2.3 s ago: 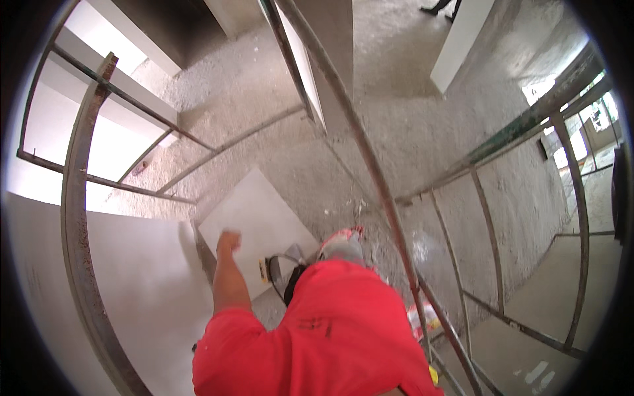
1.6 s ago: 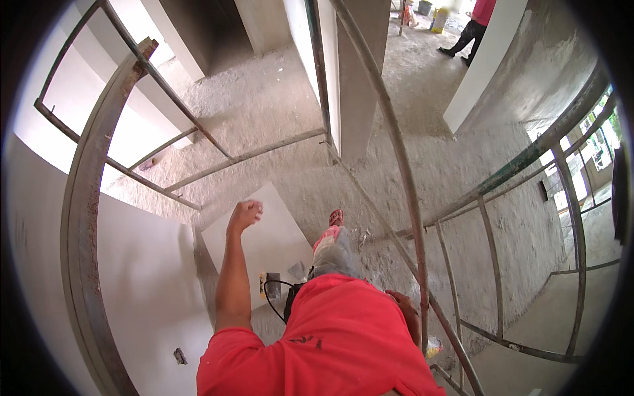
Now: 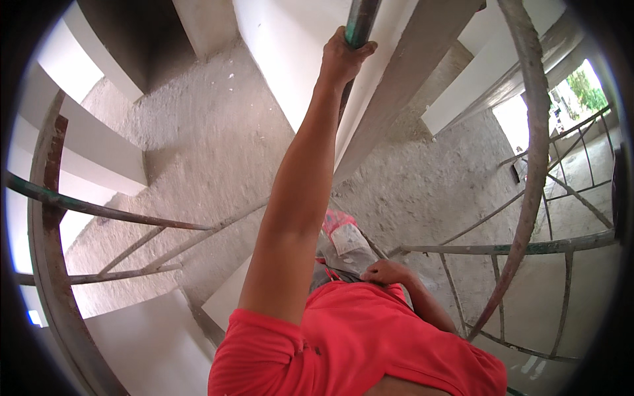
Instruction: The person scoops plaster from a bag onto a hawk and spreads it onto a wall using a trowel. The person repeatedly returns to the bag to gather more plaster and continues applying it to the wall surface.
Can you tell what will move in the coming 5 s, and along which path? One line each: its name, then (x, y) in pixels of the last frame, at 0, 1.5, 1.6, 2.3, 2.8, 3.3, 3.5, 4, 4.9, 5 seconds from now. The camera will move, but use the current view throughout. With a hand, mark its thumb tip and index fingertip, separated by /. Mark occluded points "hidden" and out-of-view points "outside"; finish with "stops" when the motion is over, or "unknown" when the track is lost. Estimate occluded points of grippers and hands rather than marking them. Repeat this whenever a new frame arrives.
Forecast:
right hand: (366, 275)/(372, 280) (398, 299)/(398, 308) (392, 305)/(392, 314) (403, 284)/(397, 290) (433, 250)/(430, 257) unknown

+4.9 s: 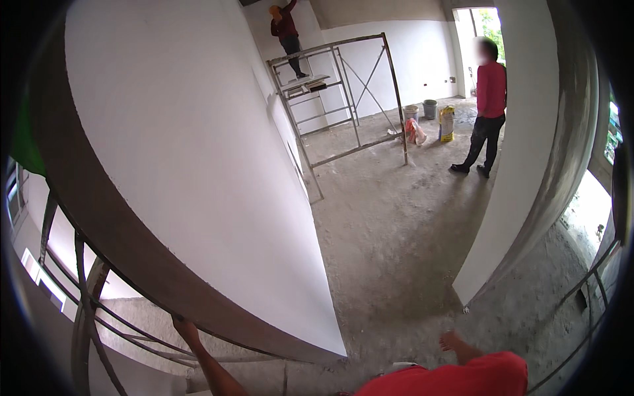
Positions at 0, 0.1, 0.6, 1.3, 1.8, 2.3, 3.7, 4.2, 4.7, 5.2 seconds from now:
wide scraper with orange and black handle: hidden hidden hidden outside outside outside outside outside outside (341, 383)
left hand: (183, 309)/(175, 304) (188, 306)/(181, 301) (190, 306)/(182, 302) (278, 381)/(268, 380) outside outside outside outside outside outside
right hand: (439, 338)/(436, 342) (439, 346)/(436, 350) (445, 355)/(445, 358) (434, 350)/(433, 351) (419, 343)/(418, 345) (378, 355)/(386, 356) (274, 395)/outside outside outside/(279, 395) (343, 377)/(348, 376)

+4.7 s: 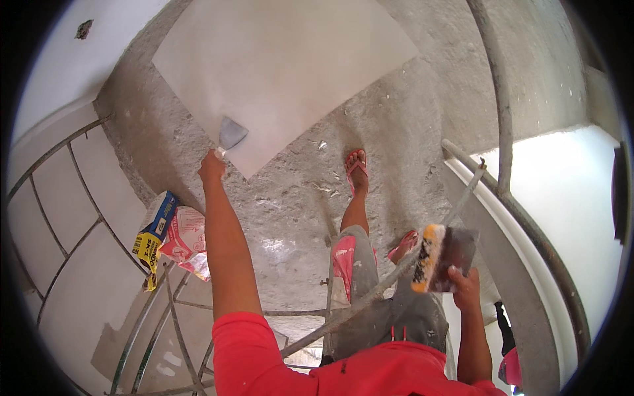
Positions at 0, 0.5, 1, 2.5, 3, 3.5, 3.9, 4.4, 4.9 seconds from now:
wide scraper with orange and black handle: (445, 259) (447, 323) (454, 349) (463, 329) (517, 338) (536, 330) (542, 330) (552, 312) (568, 274)
narrow putty knife with wooden handle: (229, 138) (236, 130) (426, 294) (456, 329) (501, 341) (519, 334) (535, 331) (543, 322) (518, 312)
left hand: (223, 165)/(213, 151) (248, 170)/(244, 172) (412, 312)/(408, 308) (454, 292)/(451, 280) (517, 337)/(515, 329) (540, 327)/(539, 323) (550, 324)/(546, 322) (551, 312)/(552, 306) (568, 275)/(570, 266)
right hand: (451, 268)/(448, 263) (455, 330)/(452, 321) (457, 351)/(448, 346) (461, 328)/(458, 326) (512, 340)/(512, 334) (520, 338)/(522, 331) (535, 333)/(534, 330) (541, 326)/(543, 321) (519, 311)/(518, 311)

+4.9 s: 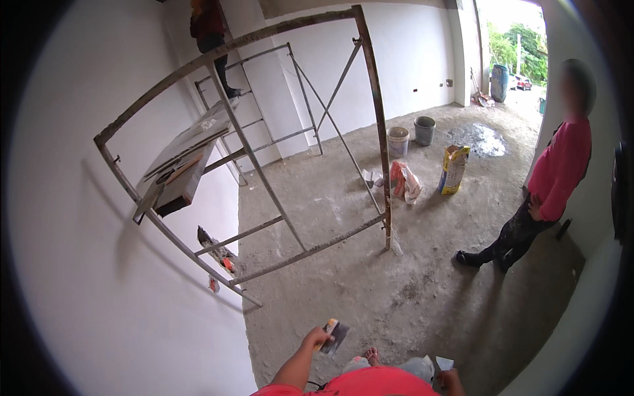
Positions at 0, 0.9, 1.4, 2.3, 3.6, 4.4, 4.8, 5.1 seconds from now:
wide scraper with orange and black handle: (333, 337) (386, 251) (411, 220) (433, 174) (458, 163) (454, 169) (451, 163) (454, 170)
narrow putty knife with wooden handle: (445, 365) (465, 281) (463, 267) (499, 209) (481, 133) (448, 154) stops
left hand: (334, 340)/(324, 337) (391, 255)/(383, 257) (409, 223)/(406, 222) (434, 173)/(429, 173) (456, 162)/(456, 165) (455, 167)/(456, 171) (449, 161)/(449, 165) (455, 166)/(454, 169)
right hand: (436, 377)/(438, 376) (461, 287)/(462, 287) (462, 272)/(463, 273) (495, 211)/(495, 213) (483, 135)/(482, 137) (453, 152)/(453, 154) stops

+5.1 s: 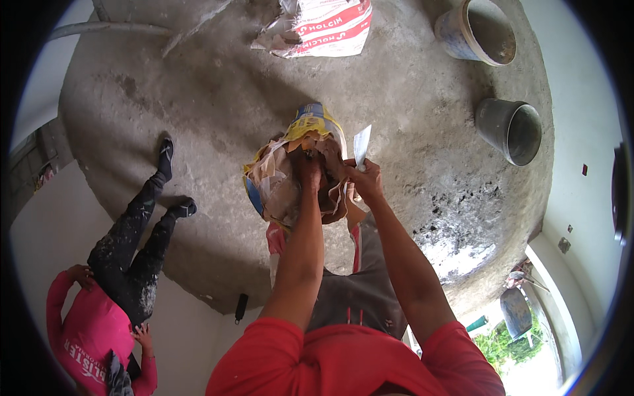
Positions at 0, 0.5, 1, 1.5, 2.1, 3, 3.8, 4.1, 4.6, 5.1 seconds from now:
wide scraper with orange and black handle: (310, 152) (319, 170) (305, 188) (283, 253) (126, 250) (45, 189) (38, 176) (33, 173) (26, 172) (25, 182)
narrow putty knife with wooden handle: (362, 148) (383, 146) (430, 208) (451, 256) (358, 240) (202, 25) (123, 46) (95, 51) hidden hidden
left hand: (322, 158)/(319, 153) (313, 174)/(313, 168) (294, 191)/(295, 179) (271, 258)/(276, 248) (122, 255)/(126, 244) (45, 198)/(47, 190) (38, 181)/(39, 179) (33, 179)/(35, 178) (27, 177)/(28, 177) (24, 186)/(26, 185)
right hand: (347, 168)/(347, 163) (367, 165)/(369, 162) (416, 223)/(419, 220) (435, 273)/(439, 268) (341, 265)/(350, 256) (213, 40)/(214, 40) (126, 48)/(128, 46) (94, 52)/(99, 44) unknown

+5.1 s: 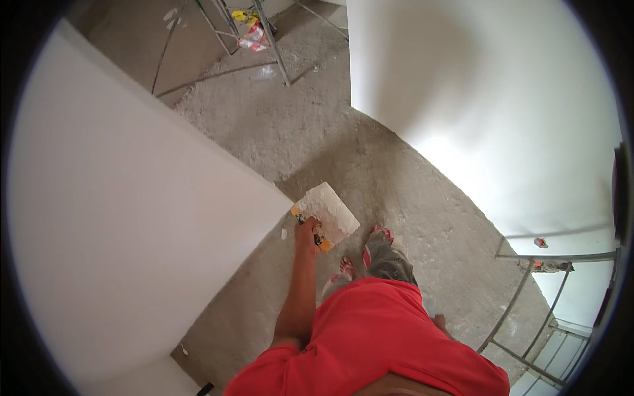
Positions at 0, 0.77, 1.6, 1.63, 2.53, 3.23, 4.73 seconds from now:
wide scraper with orange and black handle: (325, 216) (309, 90) (324, 35) (326, 33) (361, 13) (363, 19) (356, 3)
narrow putty knife with wooden handle: (440, 199) (402, 103) (335, 60) (335, 59) (351, 34) (359, 29) (345, 42)
left hand: (317, 220)/(316, 214) (301, 90)/(303, 91) (318, 34)/(319, 36) (321, 33)/(322, 35) (359, 10)/(359, 12) (362, 17)/(360, 18) (354, 1)/(354, 3)
right hand: (427, 319)/(431, 321) (404, 112)/(408, 113) (333, 60)/(337, 63) (334, 59)/(337, 62) (346, 31)/(349, 35) (354, 26)/(356, 30) (342, 38)/(346, 43)

